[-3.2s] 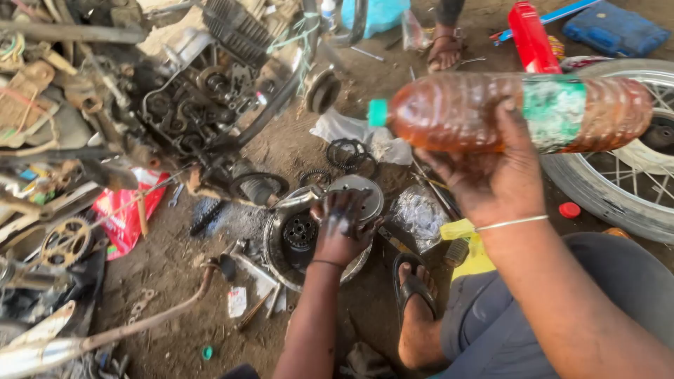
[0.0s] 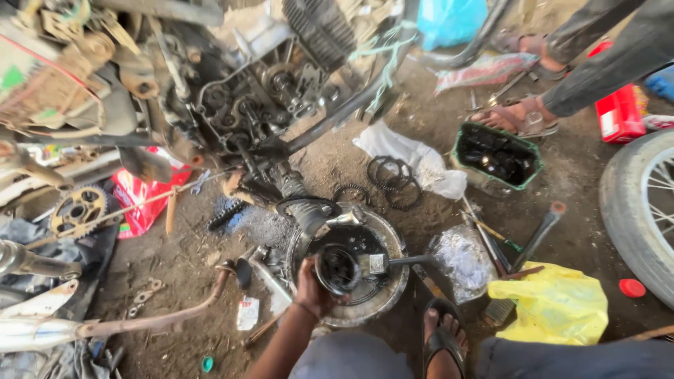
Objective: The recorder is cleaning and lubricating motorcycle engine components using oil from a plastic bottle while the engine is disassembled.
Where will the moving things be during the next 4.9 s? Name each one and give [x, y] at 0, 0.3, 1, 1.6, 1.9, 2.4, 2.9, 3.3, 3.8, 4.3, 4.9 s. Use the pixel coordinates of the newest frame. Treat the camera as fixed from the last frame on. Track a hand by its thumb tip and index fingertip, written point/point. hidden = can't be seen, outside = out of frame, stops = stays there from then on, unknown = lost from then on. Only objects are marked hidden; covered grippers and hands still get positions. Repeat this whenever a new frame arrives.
plastic bottle of reddish oil with green cap and label: hidden outside [610, 176] [667, 198] [614, 183] [590, 179] [616, 171] [655, 185] [666, 220] [648, 213] [653, 225]
round splined metal clutch hub: [337, 268] [408, 254] [348, 220] [357, 218] [346, 222] [342, 235] [343, 241] [341, 250] [357, 246] [357, 244] [353, 230]
left hand: [312, 254]/[341, 253] [381, 217]/[407, 232] [305, 186]/[350, 184] [322, 177]/[355, 187] [325, 177]/[361, 189] [335, 185]/[369, 212] [336, 181]/[369, 213] [349, 196]/[365, 213] [357, 195]/[368, 215] [357, 196]/[376, 206] [346, 184]/[372, 194]

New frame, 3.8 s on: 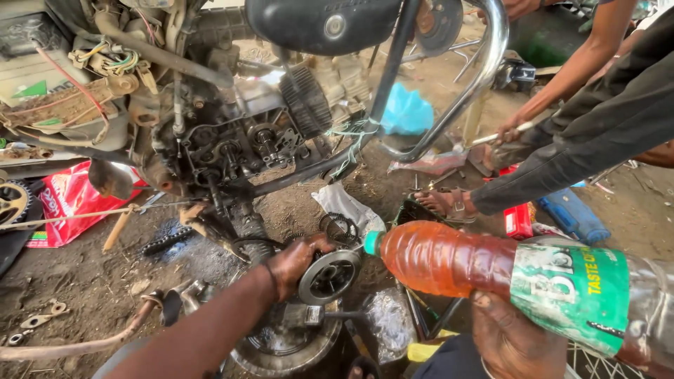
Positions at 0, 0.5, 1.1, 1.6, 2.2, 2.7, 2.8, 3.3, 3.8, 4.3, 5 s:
plastic bottle of reddish oil with green cap and label: [516, 274] [511, 272] [512, 277] [509, 277] [494, 274] [490, 276] [483, 280] [498, 267] [532, 250] [528, 229] [525, 261]
round splined metal clutch hub: [330, 277] [331, 276] [330, 263] [333, 267] [333, 262] [329, 256] [329, 255] [331, 254] [332, 252] [338, 256] [338, 259]
left hand: [332, 239]/[337, 257] [332, 240]/[345, 251] [326, 228]/[344, 240] [327, 238]/[342, 237] [321, 232]/[341, 241] [312, 222]/[342, 236] [313, 221]/[342, 235] [316, 221]/[340, 231] [311, 224]/[339, 230] [302, 224]/[349, 236] [329, 232]/[360, 249]
right hand: [479, 287]/[480, 280] [496, 297]/[523, 266] [478, 292]/[494, 279] [491, 307]/[520, 276] [479, 305]/[497, 271] [469, 295]/[476, 287] [463, 296]/[464, 295] [476, 288]/[476, 284] [513, 263]/[529, 237] [514, 235]/[505, 214] [494, 277]/[509, 243]

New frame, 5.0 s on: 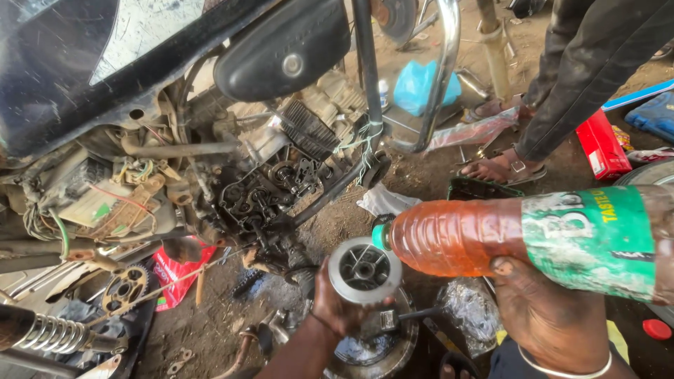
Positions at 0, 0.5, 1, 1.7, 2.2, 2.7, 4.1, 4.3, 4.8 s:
plastic bottle of reddish oil with green cap and label: [532, 240] [531, 249] [535, 244] [538, 243] [522, 245] [514, 245] [537, 192] [554, 187] [520, 221]
round splined metal clutch hub: [364, 271] [372, 276] [373, 271] [365, 262] [374, 269] [359, 248] [374, 251] [372, 250] [377, 252]
left hand: [348, 247]/[384, 255] [338, 246]/[380, 246] [340, 248]/[381, 245] [334, 241]/[374, 237] [334, 239]/[375, 243] [329, 230]/[358, 225] [361, 235]/[352, 231] [359, 235]/[361, 236] [354, 234]/[356, 244]
right hand: [502, 265]/[509, 223] [510, 275]/[529, 238] [511, 271]/[526, 229] [509, 264]/[531, 245] [497, 263]/[497, 260] [486, 263]/[497, 245] [542, 192]/[521, 178] [555, 191]/[536, 173] [500, 241]/[527, 206]

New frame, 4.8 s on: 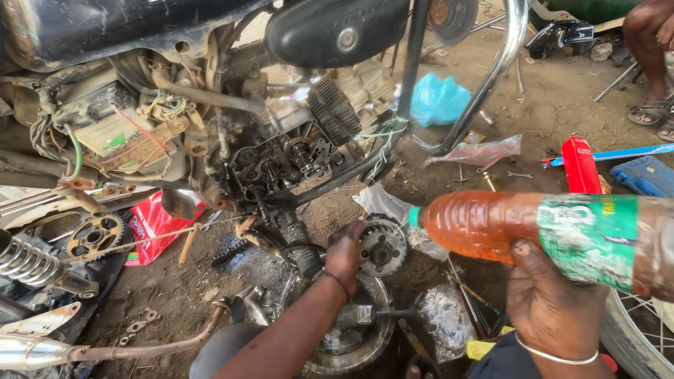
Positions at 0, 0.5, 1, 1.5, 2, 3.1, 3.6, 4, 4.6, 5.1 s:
plastic bottle of reddish oil with green cap and label: [548, 234] [544, 236] [538, 249] [556, 249] [539, 249] [511, 254] [495, 258] [528, 242] [549, 253] [543, 267]
round splined metal clutch hub: [380, 246] [385, 244] [384, 242] [385, 237] [372, 250] [367, 248] [363, 250] [375, 263] [376, 258] [376, 253]
left hand: [363, 224]/[360, 235] [364, 225]/[362, 225] [372, 234]/[365, 227] [367, 226]/[368, 221] [356, 232]/[380, 236] [351, 221]/[378, 232] [345, 214]/[380, 237] [364, 225]/[396, 245] [366, 234]/[396, 239] [373, 231]/[400, 235]
right hand: [525, 249]/[556, 221] [523, 254]/[561, 228] [502, 262]/[546, 233] [533, 271]/[584, 242] [543, 283]/[576, 253] [515, 279]/[543, 251] [492, 272]/[516, 241] [530, 270]/[564, 242] [528, 268]/[530, 265] [527, 294]/[559, 262]

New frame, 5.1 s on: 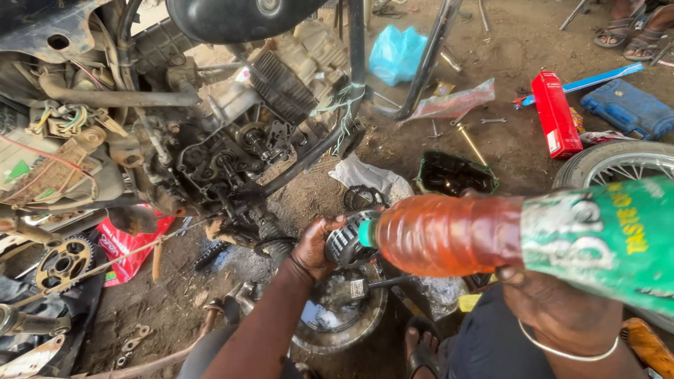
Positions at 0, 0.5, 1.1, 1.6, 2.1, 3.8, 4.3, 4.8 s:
plastic bottle of reddish oil with green cap and label: [521, 234] [537, 224] [542, 230] [568, 212] [535, 200] hidden hidden [582, 203]
round splined metal clutch hub: [351, 239] [360, 241] [360, 250] [358, 240] [355, 234] outside outside hidden
left hand: [342, 217]/[374, 214] [330, 208]/[377, 204] [332, 224]/[372, 224] [326, 209]/[375, 208] [331, 203]/[365, 197] outside outside [237, 371]/[243, 329]
right hand: [507, 266]/[538, 225] [520, 264]/[548, 211] [525, 264]/[554, 208] [526, 243]/[560, 191] [520, 233]/[540, 186] unknown

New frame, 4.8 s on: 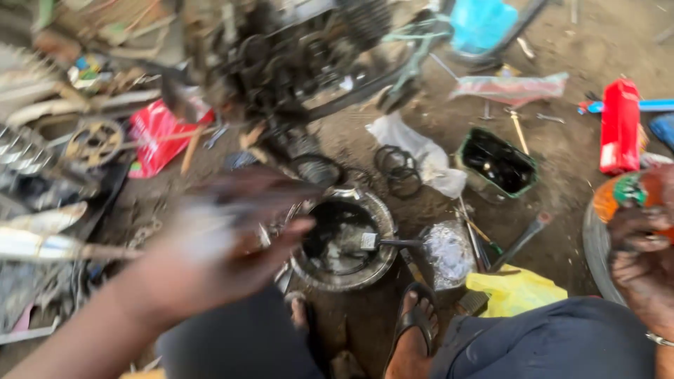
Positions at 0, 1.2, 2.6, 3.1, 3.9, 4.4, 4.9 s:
plastic bottle of reddish oil with green cap and label: [648, 200] [647, 183] [568, 212] [556, 192] [535, 159] [543, 151] [532, 169]
stack of ring-shaped clutch plates: hidden [386, 227] [375, 240] [387, 218] [377, 196] [375, 206] [378, 199]
left hand: [292, 230]/[308, 193] [394, 188]/[387, 213] [391, 226]/[394, 220] [394, 195]/[401, 202] [342, 150]/[394, 170] [348, 153]/[408, 181] [361, 157]/[396, 169]
right hand: outside/[667, 199] [652, 204]/[640, 189] [521, 239]/[543, 216] unknown

